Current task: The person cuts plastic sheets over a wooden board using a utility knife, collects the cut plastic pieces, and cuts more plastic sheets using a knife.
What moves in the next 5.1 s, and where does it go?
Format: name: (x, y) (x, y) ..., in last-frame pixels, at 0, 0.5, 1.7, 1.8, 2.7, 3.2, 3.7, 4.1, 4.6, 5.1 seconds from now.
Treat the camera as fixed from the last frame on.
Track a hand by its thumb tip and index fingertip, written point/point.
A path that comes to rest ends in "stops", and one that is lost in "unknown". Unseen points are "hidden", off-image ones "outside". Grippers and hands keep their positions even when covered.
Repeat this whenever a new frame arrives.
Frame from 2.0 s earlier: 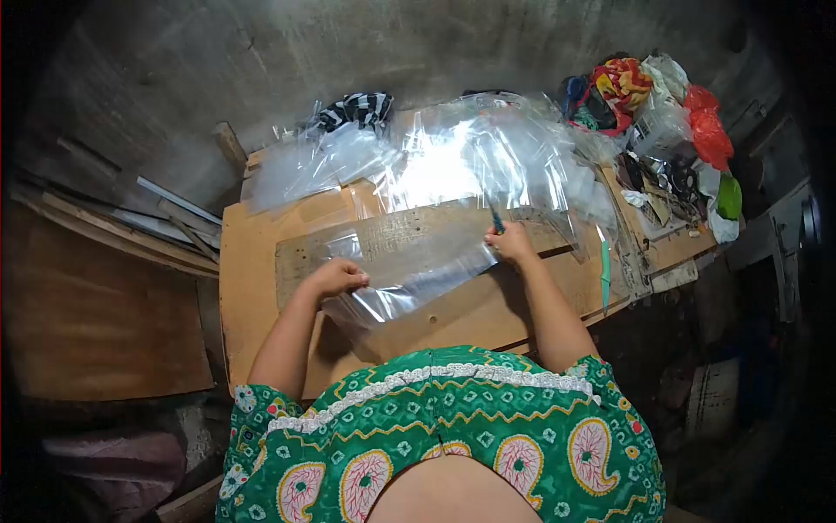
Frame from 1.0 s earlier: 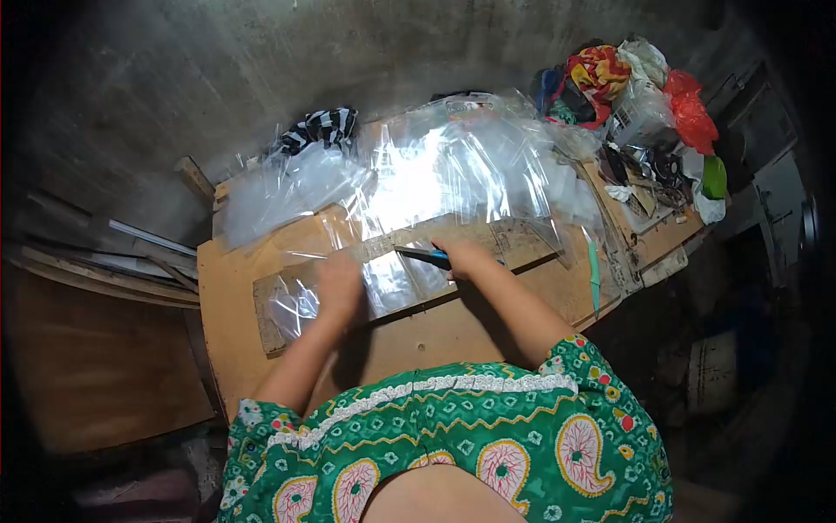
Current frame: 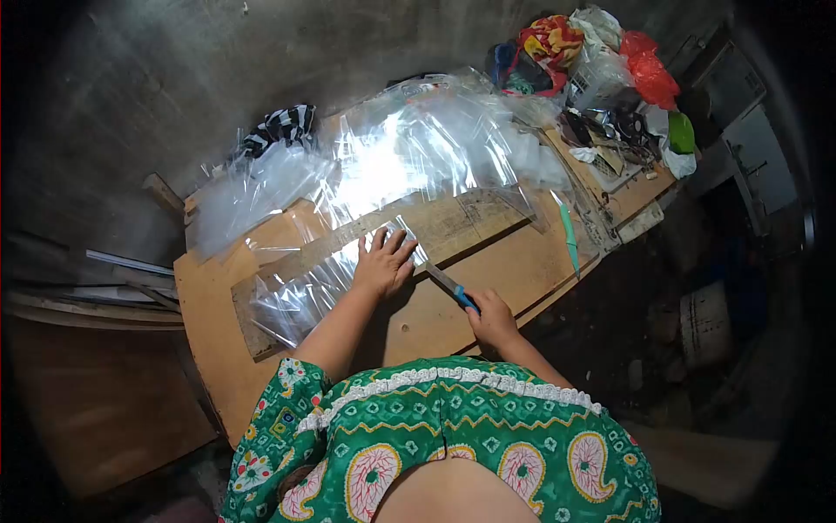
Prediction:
blue utility knife: (458, 293) (433, 268) (463, 116) (408, 191) (509, 287) (441, 225) (439, 235) (378, 260) (365, 219) (449, 130)
clear plastic sheet: (332, 283) (329, 281) (330, 283) (328, 286) (410, 266) (388, 292) (382, 298) (380, 305) (374, 285) (406, 254)
right hand: (470, 309)/(468, 292) (439, 280)/(439, 266) (450, 127)/(466, 116) (396, 208)/(411, 188) (496, 293)/(492, 289) (408, 268)/(413, 230) (408, 269)/(409, 240) (384, 274)/(384, 256) (369, 237)/(376, 225) (432, 162)/(442, 158)

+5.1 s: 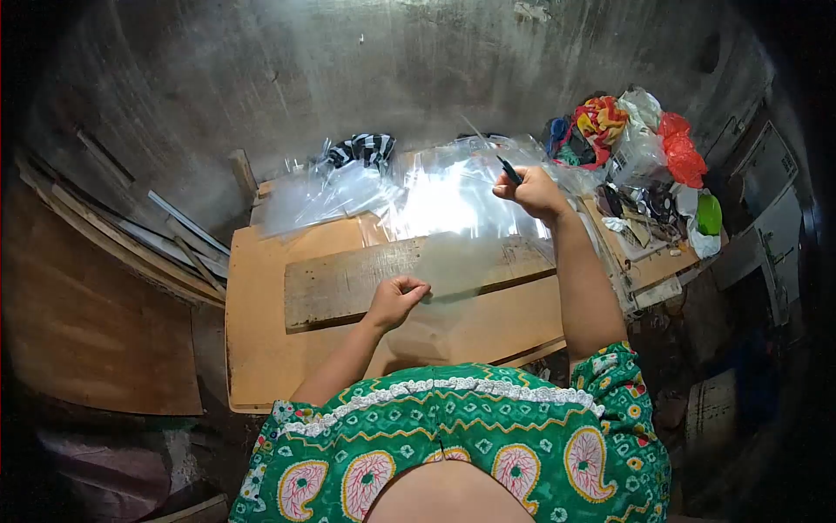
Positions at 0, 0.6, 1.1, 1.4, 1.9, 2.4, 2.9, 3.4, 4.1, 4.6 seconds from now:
blue utility knife: (508, 170) (522, 197) (506, 231) (469, 252) (472, 268) (456, 256) (499, 309) (491, 306) (478, 241) (500, 251)
clear plastic sheet: (457, 259) (472, 258) (445, 270) (427, 271) (441, 243) (393, 263) (399, 255) (413, 256) (400, 247) (387, 253)
left hand: (424, 289)/(426, 289) (423, 285)/(424, 298) (391, 283)/(388, 291) (365, 278)/(356, 278) (366, 285)/(355, 278) (459, 301)/(461, 276) (455, 294)/(462, 275) (454, 293)/(461, 274) (449, 295)/(453, 266) (350, 385)/(362, 380)
right hand: (492, 190)/(499, 190) (509, 217)/(509, 215) (496, 250)/(500, 252) (465, 272)/(472, 268) (477, 292)/(467, 273) (465, 291)/(453, 258) (497, 338)/(504, 315) (489, 334)/(489, 316) (480, 264)/(481, 250) (425, 292)/(428, 262)

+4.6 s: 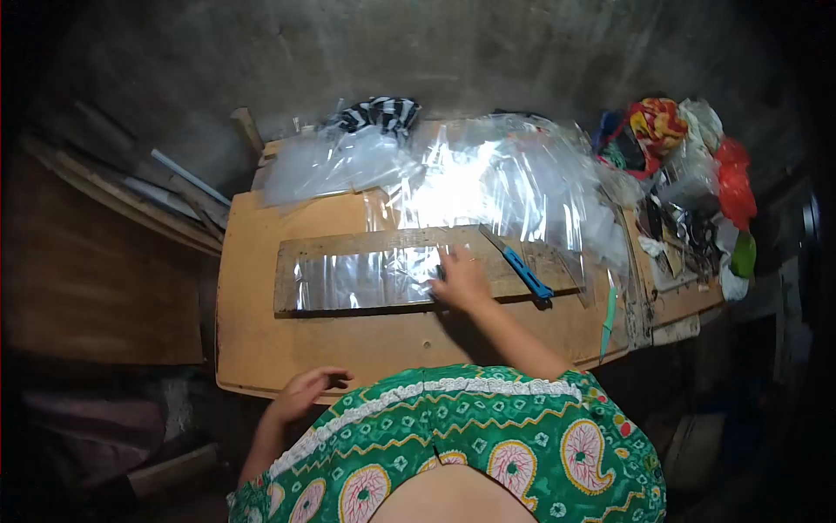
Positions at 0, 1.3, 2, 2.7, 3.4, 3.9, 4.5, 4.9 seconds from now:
blue utility knife: (521, 268) (521, 268) (521, 268) (521, 268) (534, 306) (544, 304) stops
clear plastic sheet: (366, 278) (402, 321) (400, 273) (483, 191) hidden hidden hidden hidden
folded stack of plastic film: hidden hidden hidden hidden hidden (625, 253) (599, 233) (599, 240)
left hand: (331, 380)/(346, 373) outside (328, 404)/(313, 380) (260, 434)/(218, 387) (322, 346)/(324, 315) (435, 359)/(437, 338) (580, 303)/(577, 271) (584, 278)/(577, 265)
right hand: (432, 284)/(442, 251) (486, 157)/(482, 153) (445, 259)/(449, 227) (510, 171)/(527, 160) (529, 322)/(527, 310) (580, 278)/(588, 265) (606, 229)/(617, 231) (604, 233)/(613, 225)

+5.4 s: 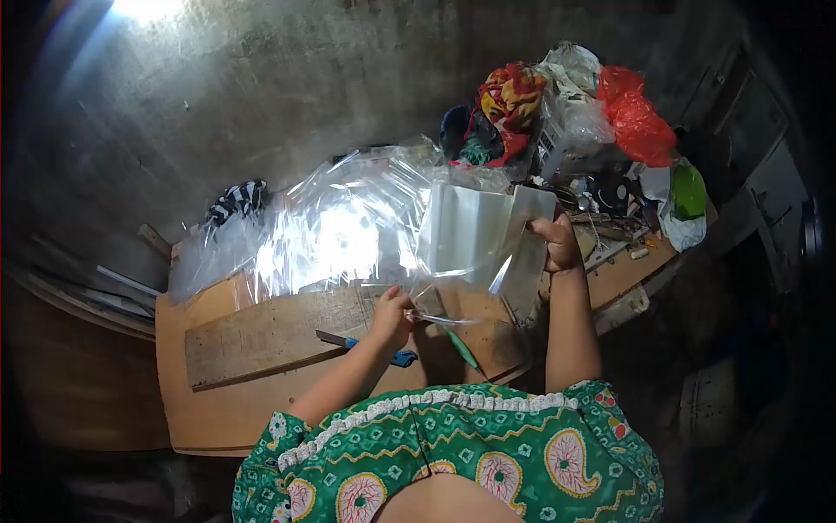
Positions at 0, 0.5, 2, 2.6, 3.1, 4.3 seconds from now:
folded stack of plastic film: (483, 233) (439, 287) (493, 246) (497, 274) (477, 240) (553, 249)
long clear plastic strip: (447, 298) (395, 318) (374, 315) (346, 323) (332, 311) (309, 331)
left hand: (403, 292)/(402, 287) (368, 324)/(364, 319) (234, 300)/(234, 302) (255, 348)/(256, 344) (216, 333)/(218, 330) (143, 365)/(145, 353)
right hand: (530, 223)/(526, 199) (459, 266)/(452, 249) (528, 239)/(528, 229) (432, 277)/(445, 249) (476, 233)/(479, 211) (476, 260)/(481, 252)

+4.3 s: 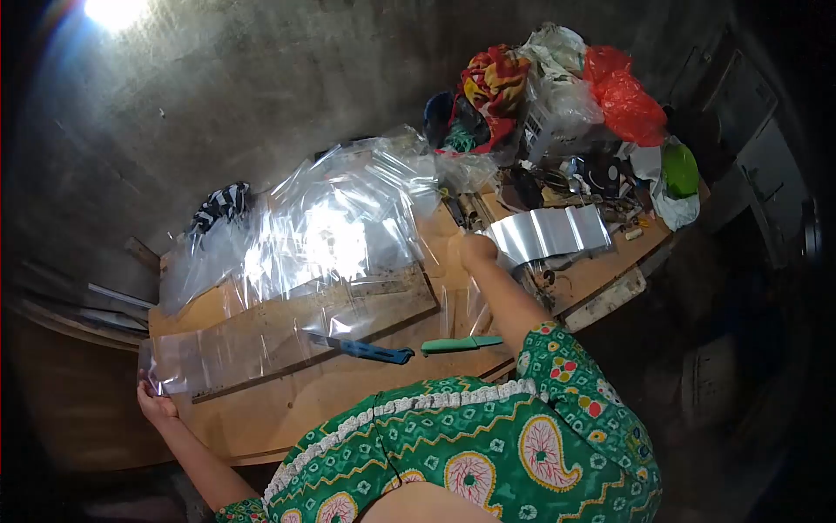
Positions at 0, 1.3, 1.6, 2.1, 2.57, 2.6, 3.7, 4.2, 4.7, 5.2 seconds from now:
folded stack of plastic film: (546, 234) (567, 228) (581, 234) (581, 234) (571, 213) (573, 207) (543, 235) (521, 250) (511, 255) (562, 199)
long clear plastic strip: (300, 333) (280, 380) (318, 328) (398, 318) (331, 325) (322, 324) (262, 345) (323, 334) (350, 339) (312, 329)
left hand: (141, 380)/(141, 369) (89, 377)/(94, 373) (204, 297)/(207, 298) (369, 313)/(367, 310) (254, 314)/(253, 300) (232, 316)/(229, 301) (111, 360)/(110, 350) (374, 285)/(381, 284) (385, 302)/(392, 299) (215, 287)/(220, 281)
right hand: (467, 249)/(472, 241) (565, 208)/(567, 194) (420, 263)/(415, 239) (487, 249)/(489, 232) (578, 211)/(581, 205) (588, 205)/(590, 198) (445, 268)/(457, 261) (404, 287)/(406, 286) (444, 288)/(449, 276) (631, 160)/(626, 147)

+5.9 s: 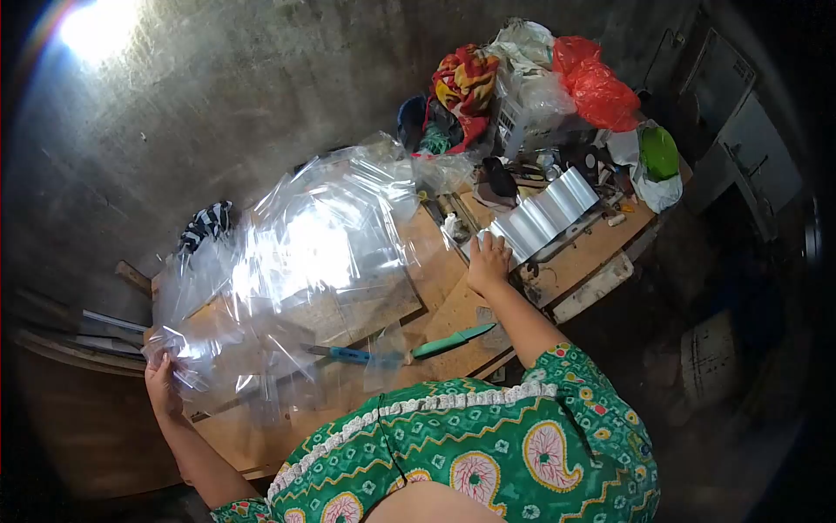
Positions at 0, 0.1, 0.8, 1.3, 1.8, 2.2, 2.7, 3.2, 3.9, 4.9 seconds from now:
blue utility knife: (355, 356) (355, 356) (355, 356) (355, 356) (355, 356) (399, 319) (453, 250) (332, 227) (322, 222) (322, 222)
folded stack of plastic film: (538, 217) (542, 217) (557, 191) (536, 210) stops
long clear plastic strip: (268, 360) (270, 360) (247, 386) (265, 375) (312, 357) (322, 369) (332, 369) (316, 381) (338, 365) (314, 334)
left hand: (166, 354)/(166, 345) (163, 354)/(164, 345) (89, 361)/(89, 352) (194, 326)/(199, 326) (67, 361)/(71, 346) (187, 415)/(185, 410) (199, 446)/(194, 438) (209, 449)/(205, 441) (152, 411)/(149, 403) (241, 389)/(241, 384)
right hand: (474, 262)/(476, 235) (477, 258)/(478, 229) (598, 144)/(598, 112) (290, 353)/(278, 285) (427, 120)/(441, 85) (428, 316)/(422, 302) (478, 245)/(465, 237) (354, 252)/(343, 218) (500, 121)/(504, 114) (391, 253)/(393, 242)

